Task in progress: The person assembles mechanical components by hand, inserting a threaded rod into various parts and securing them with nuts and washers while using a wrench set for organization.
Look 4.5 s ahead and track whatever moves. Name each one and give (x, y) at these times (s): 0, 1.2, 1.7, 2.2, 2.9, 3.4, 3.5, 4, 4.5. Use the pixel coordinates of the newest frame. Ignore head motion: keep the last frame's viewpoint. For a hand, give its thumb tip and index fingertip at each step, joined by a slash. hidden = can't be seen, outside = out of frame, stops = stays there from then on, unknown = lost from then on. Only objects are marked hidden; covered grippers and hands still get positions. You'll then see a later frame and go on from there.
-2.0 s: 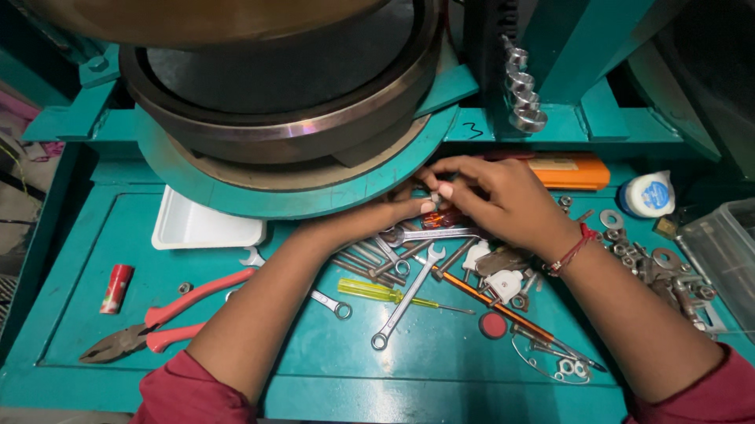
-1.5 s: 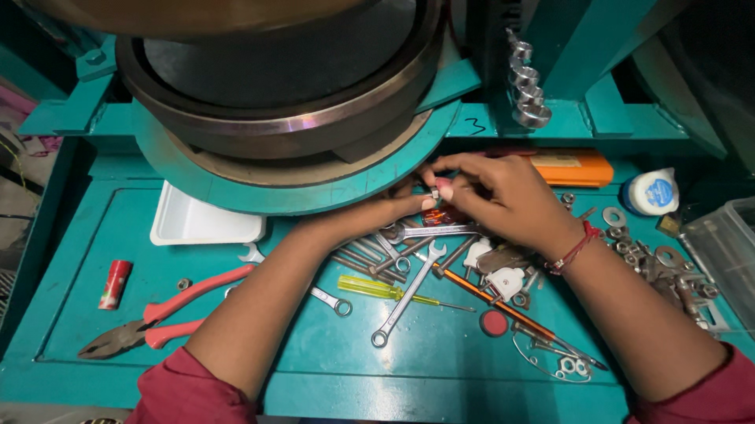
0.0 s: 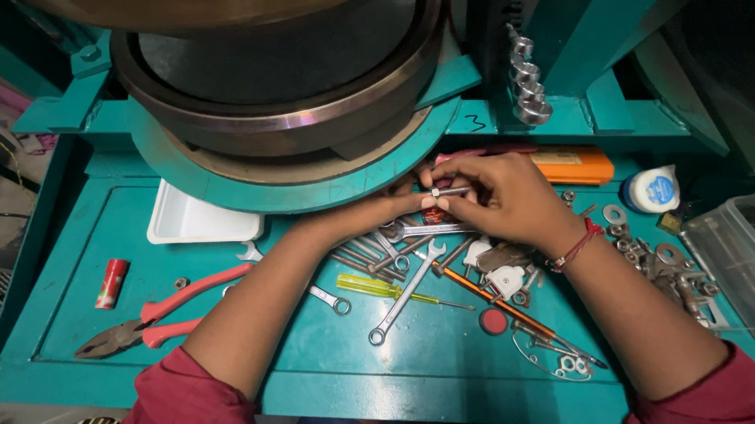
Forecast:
long steel threaded bolt: (448, 191) (441, 176) (443, 175) (432, 179) (448, 180) (451, 178) (434, 179) (443, 179) (429, 182)
small silver hex nut: (435, 192) (441, 175) (441, 175) (441, 179) (440, 180) (441, 179) (439, 180) (435, 180) (431, 182)
left hand: (434, 202)/(410, 202) (416, 165)/(413, 184) (414, 172)/(413, 177) (414, 181)/(403, 168) (415, 183)/(406, 156) (416, 183)/(402, 163) (416, 184)/(401, 165) (413, 182)/(409, 171) (415, 188)/(404, 163)
right hand: (446, 200)/(433, 176) (449, 182)/(435, 166) (445, 185)/(438, 158) (449, 171)/(438, 158) (442, 195)/(438, 168) (445, 183)/(438, 168) (447, 176)/(436, 167) (440, 185)/(433, 172) (444, 175)/(432, 175)

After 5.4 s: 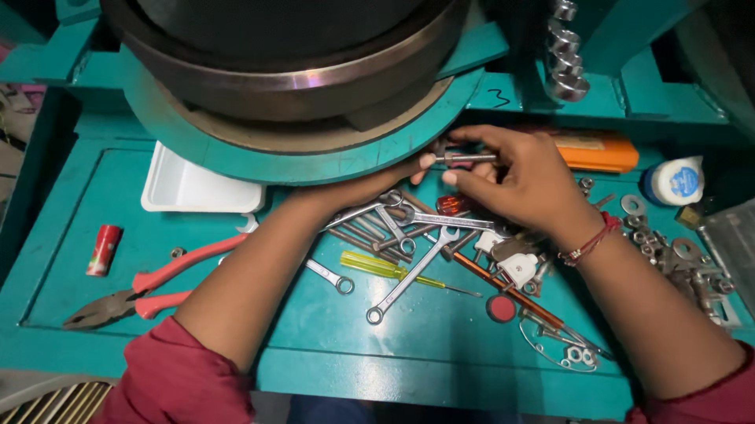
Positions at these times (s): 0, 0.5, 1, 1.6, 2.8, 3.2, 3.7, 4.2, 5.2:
small silver hex nut: (448, 159) (445, 156) (443, 160) (446, 159) (444, 160) (445, 159) (452, 155) (470, 150) (472, 152)
left hand: (435, 159)/(425, 166) (435, 155)/(438, 152) (435, 158)/(430, 159) (442, 158)/(432, 161) (444, 161)/(435, 163) (446, 159)/(436, 163) (434, 159)/(443, 146) (419, 164)/(454, 141) (429, 162)/(429, 171)
right hand: (454, 169)/(456, 137) (455, 159)/(453, 139) (455, 163)/(453, 143) (462, 148)/(456, 139) (452, 163)/(457, 152) (453, 168)/(457, 156) (464, 161)/(465, 150) (477, 156)/(487, 154) (476, 154)/(495, 165)

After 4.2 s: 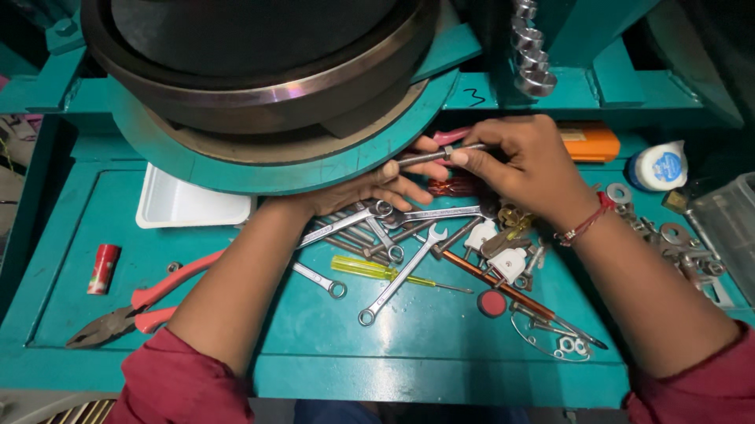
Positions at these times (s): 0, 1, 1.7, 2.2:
left hand: (398, 167)/(433, 144) (409, 165)/(411, 174) (411, 171)/(413, 168) (414, 173)/(419, 163)

